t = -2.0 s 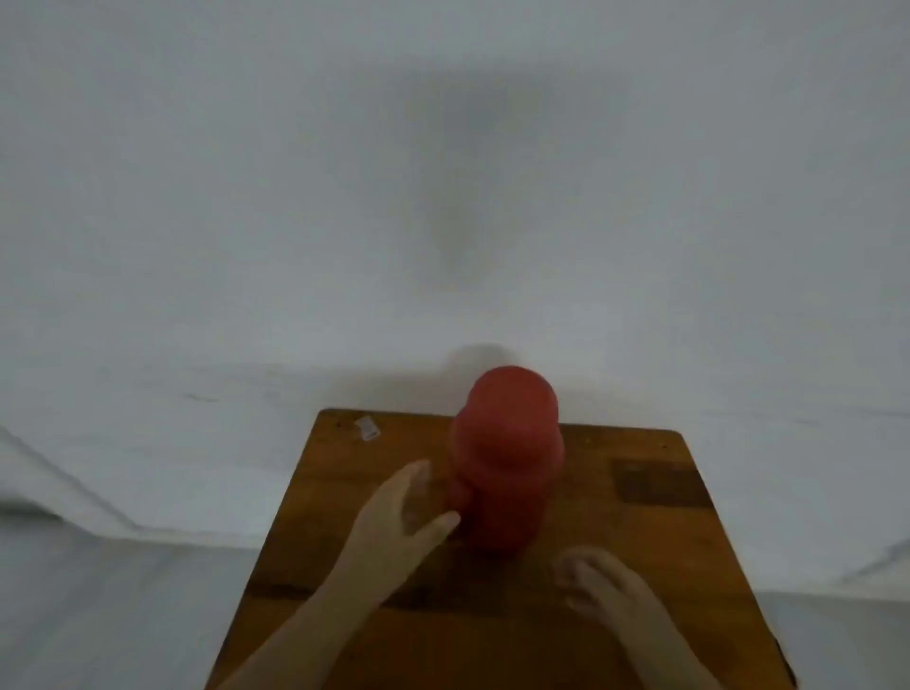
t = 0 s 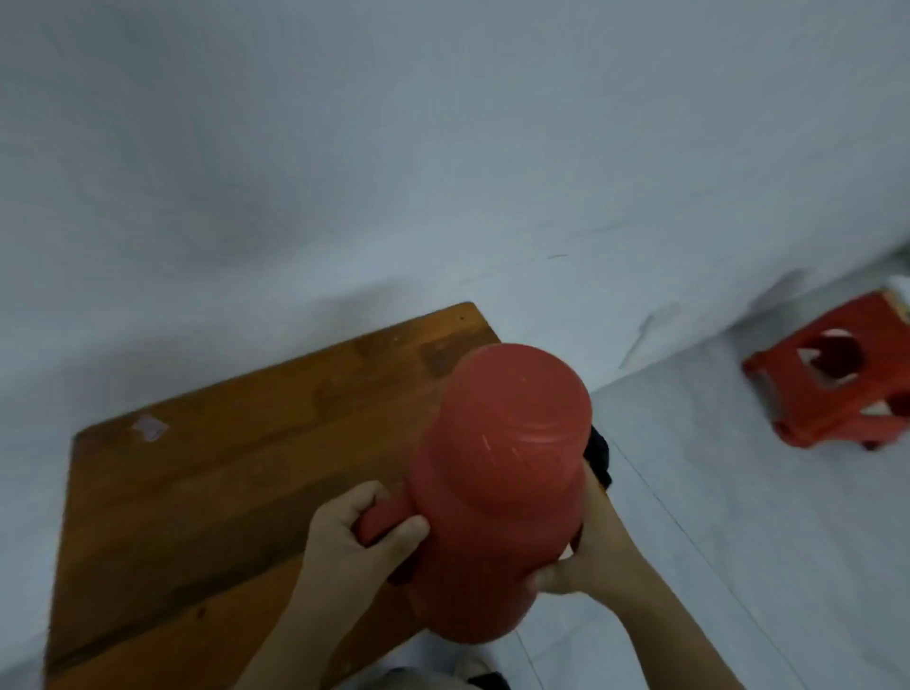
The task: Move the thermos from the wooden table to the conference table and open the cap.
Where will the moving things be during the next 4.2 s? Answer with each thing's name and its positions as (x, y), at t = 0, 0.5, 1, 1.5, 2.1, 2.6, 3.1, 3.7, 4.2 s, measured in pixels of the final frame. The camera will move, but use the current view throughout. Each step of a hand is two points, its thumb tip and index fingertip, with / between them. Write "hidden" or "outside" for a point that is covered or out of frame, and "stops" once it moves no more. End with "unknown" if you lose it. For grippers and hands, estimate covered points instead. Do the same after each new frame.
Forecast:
red thermos: (486, 534) outside hidden hidden hidden hidden hidden hidden hidden
red thermos cap: (515, 424) outside hidden hidden hidden hidden hidden hidden hidden
left hand: (426, 519)/(387, 539) outside outside unknown
right hand: (515, 568)/(545, 444) outside unknown

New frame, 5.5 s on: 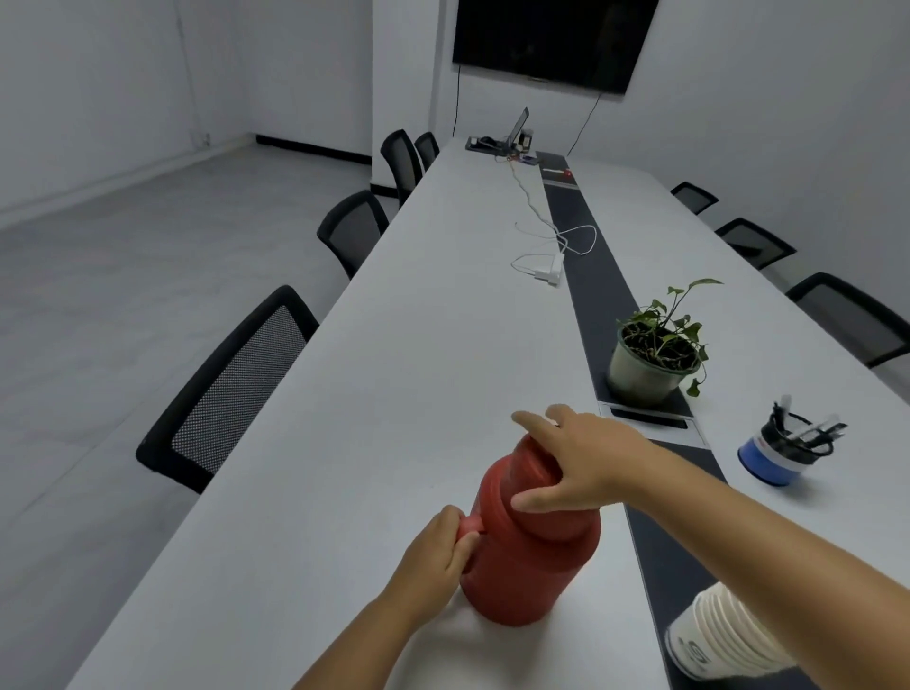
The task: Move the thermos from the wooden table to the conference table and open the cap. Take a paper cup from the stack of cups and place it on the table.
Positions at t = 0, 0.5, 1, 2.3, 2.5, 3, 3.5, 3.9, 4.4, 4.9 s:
red thermos: (525, 552) (519, 560) (521, 559) (492, 546) (495, 547) (495, 549) (503, 548) (505, 537) (504, 539) (496, 545)
red thermos cap: (547, 487) (539, 505) (531, 496) (579, 529) (579, 529) (591, 502) stops
white thermos stopper: hidden hidden hidden (485, 480) (492, 480) (501, 478) (530, 464) (605, 471) (585, 583) (585, 589)
left hand: (473, 529)/(460, 542) (467, 547)/(451, 556) (461, 550)/(451, 555) (407, 563)/(404, 559) (412, 561)/(409, 560) (426, 555)/(420, 559) (454, 545)/(441, 553) (455, 537)/(442, 544) (441, 548)/(430, 557) (429, 554)/(425, 556)
right hand: (520, 514)/(514, 421) (592, 525)/(510, 460) (532, 528)/(506, 449) (548, 551)/(611, 524) (541, 550)/(611, 529) (539, 460)/(547, 448) (519, 455)/(539, 459) (609, 485)/(627, 471) (564, 600)/(589, 576) (558, 620)/(590, 593)

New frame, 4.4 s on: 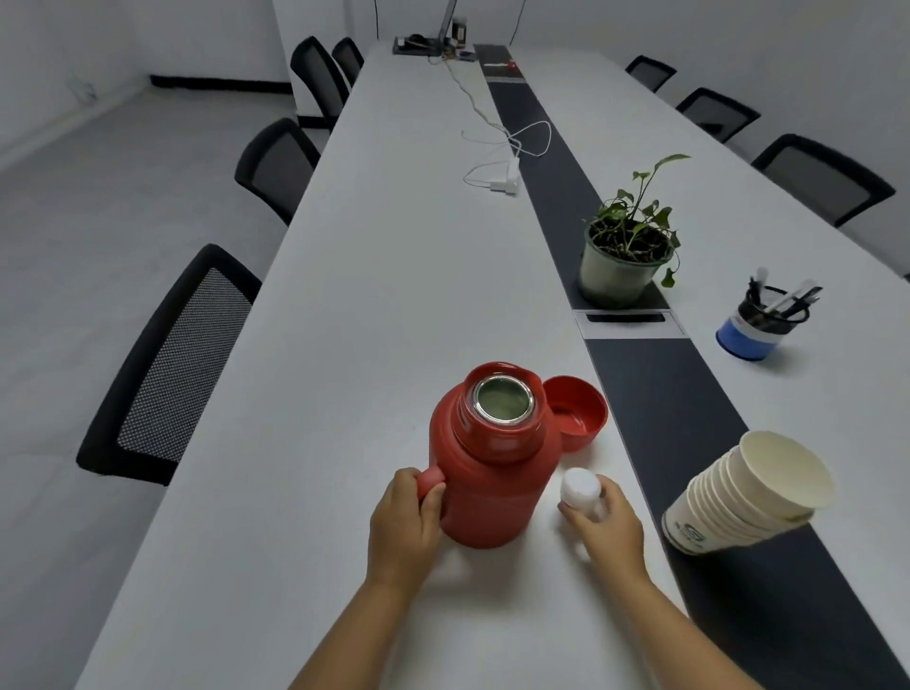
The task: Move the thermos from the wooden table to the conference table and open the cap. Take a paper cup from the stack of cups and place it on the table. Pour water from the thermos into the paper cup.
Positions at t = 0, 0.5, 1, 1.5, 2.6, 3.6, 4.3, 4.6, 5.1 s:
red thermos: (493, 467) (486, 473) (494, 469) (494, 469) (494, 469) (493, 461) (508, 566) (505, 579) outside
white paper cup: (781, 477) (781, 477) (781, 477) (763, 474) (384, 640) (312, 641) stops
left hand: (434, 485)/(424, 496) (423, 493)/(419, 496) (546, 578)/(523, 531) (733, 515)/(666, 430) outside outside (497, 613)/(432, 504) (500, 639)/(456, 504) outside/(441, 637)
right hand: (562, 506)/(583, 480) (559, 524)/(586, 495) (794, 587)/(842, 546) (729, 503)/(740, 487) (375, 672)/(404, 565) (438, 463)/(447, 469) (592, 587)/(599, 591) (572, 601)/(587, 613) (592, 657)/(578, 660)

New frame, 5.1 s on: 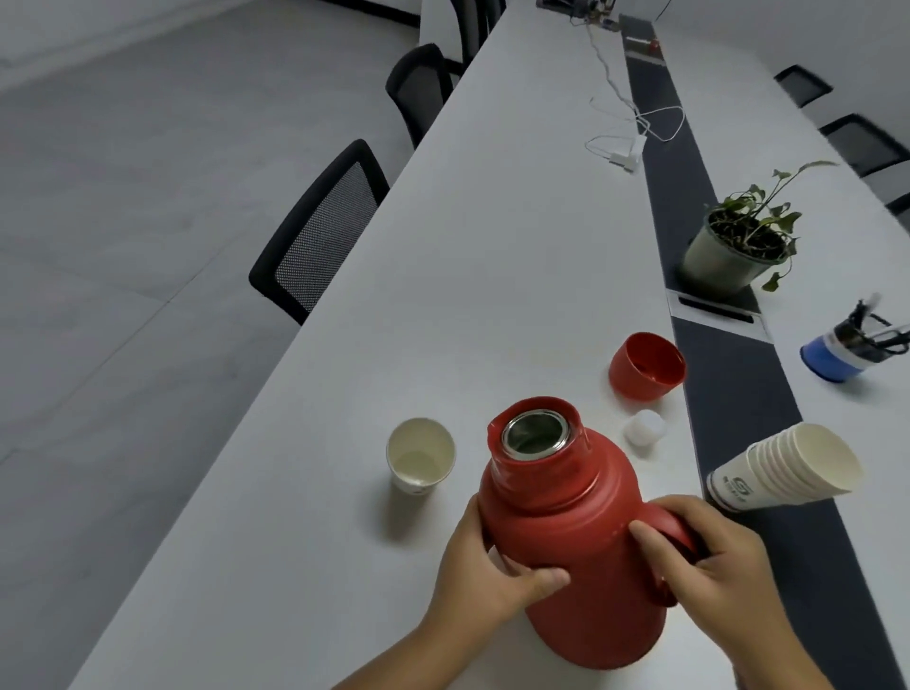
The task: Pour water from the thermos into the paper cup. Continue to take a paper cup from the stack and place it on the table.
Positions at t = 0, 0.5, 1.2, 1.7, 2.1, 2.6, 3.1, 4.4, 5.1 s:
red thermos: (572, 543) (551, 564) (549, 555) (547, 555) (549, 555) (550, 557) (551, 555) (552, 443) (541, 357)
left hand: (564, 581)/(513, 491) (537, 579)/(486, 523) (530, 559)/(490, 523) (527, 561)/(490, 525) (525, 561)/(492, 527) (530, 563)/(495, 526) (529, 564)/(492, 526) (558, 478)/(512, 387) (542, 399)/(491, 303)
right hand: (639, 536)/(639, 520) (592, 521)/(594, 517) (580, 499)/(587, 494) (575, 499)/(584, 491) (574, 497)/(581, 488) (577, 499)/(583, 492) (573, 496)/(581, 490) (606, 469)/(613, 462) (578, 400)/(583, 390)

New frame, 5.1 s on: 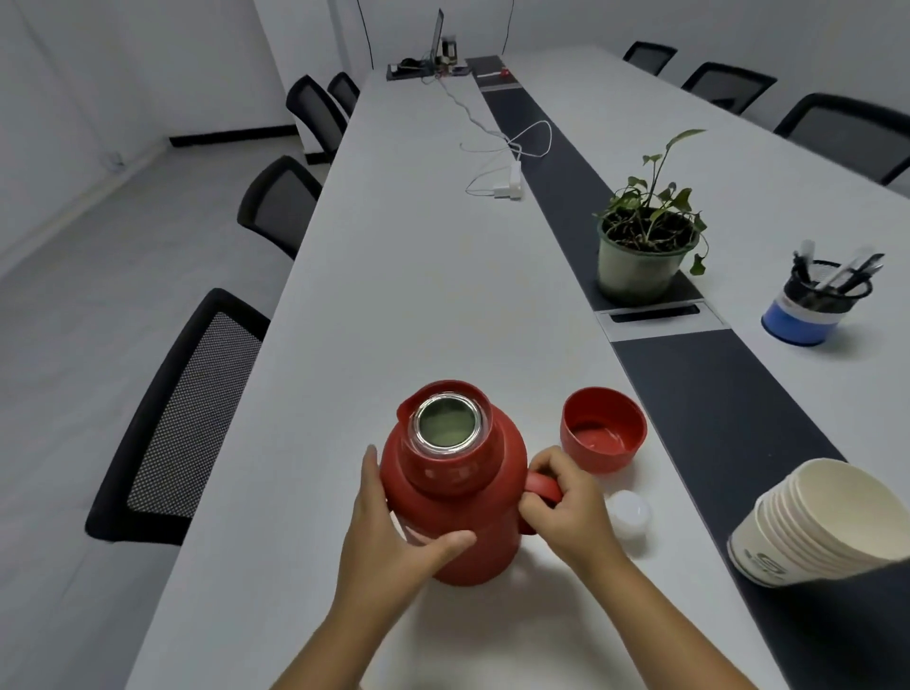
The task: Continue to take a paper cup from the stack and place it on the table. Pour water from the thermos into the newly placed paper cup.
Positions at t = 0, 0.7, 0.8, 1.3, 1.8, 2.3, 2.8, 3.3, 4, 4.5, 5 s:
red thermos: (458, 491) (432, 445) stops
white paper cup: (850, 514) (850, 514) (850, 514) (850, 514) (829, 506) outside outside outside outside outside outside
left hand: (481, 543)/(385, 435) (438, 490)/(386, 443) (469, 521)/(442, 467) (755, 581)/(704, 511) (810, 536)/(740, 472) (791, 549)/(737, 485) outside outside outside (359, 606)/(316, 546) (432, 490)/(400, 406)
right hand: (537, 502)/(536, 491) (535, 455)/(537, 434) (616, 478)/(609, 464) (850, 568)/(841, 509) (785, 523)/(780, 507) (835, 506)/(879, 488) outside/(821, 619) outside outside (535, 560)/(529, 523) (519, 460)/(526, 463)

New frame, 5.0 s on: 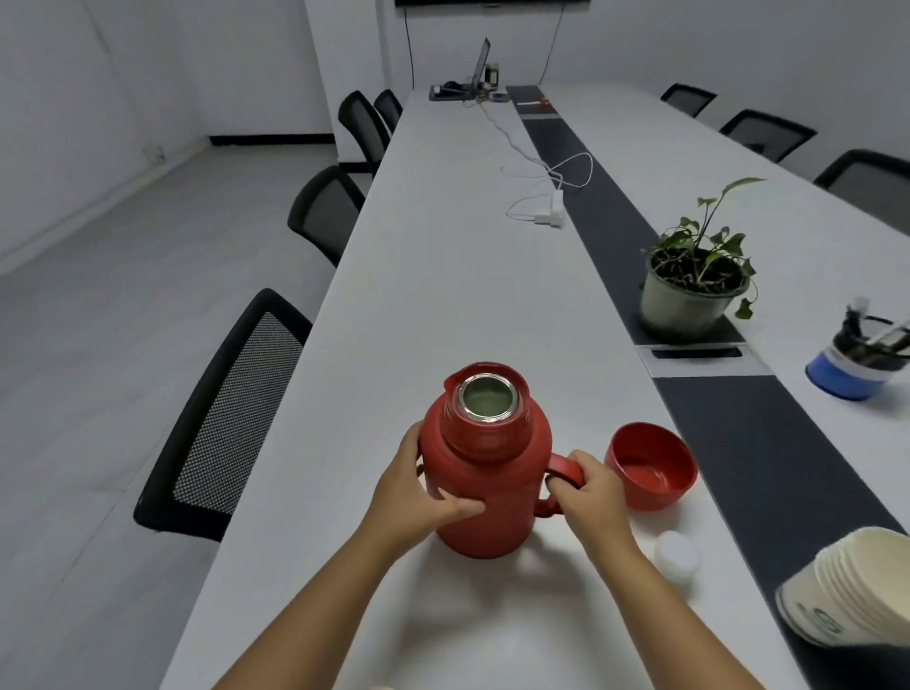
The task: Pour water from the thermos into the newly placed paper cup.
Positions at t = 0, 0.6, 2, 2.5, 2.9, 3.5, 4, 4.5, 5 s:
red thermos: (486, 469) outside outside outside outside outside outside outside outside
left hand: (478, 512)/(450, 424) outside/(496, 626) outside outside outside outside outside outside outside
right hand: (559, 489)/(568, 493) (707, 687)/outside outside outside outside outside outside outside outside

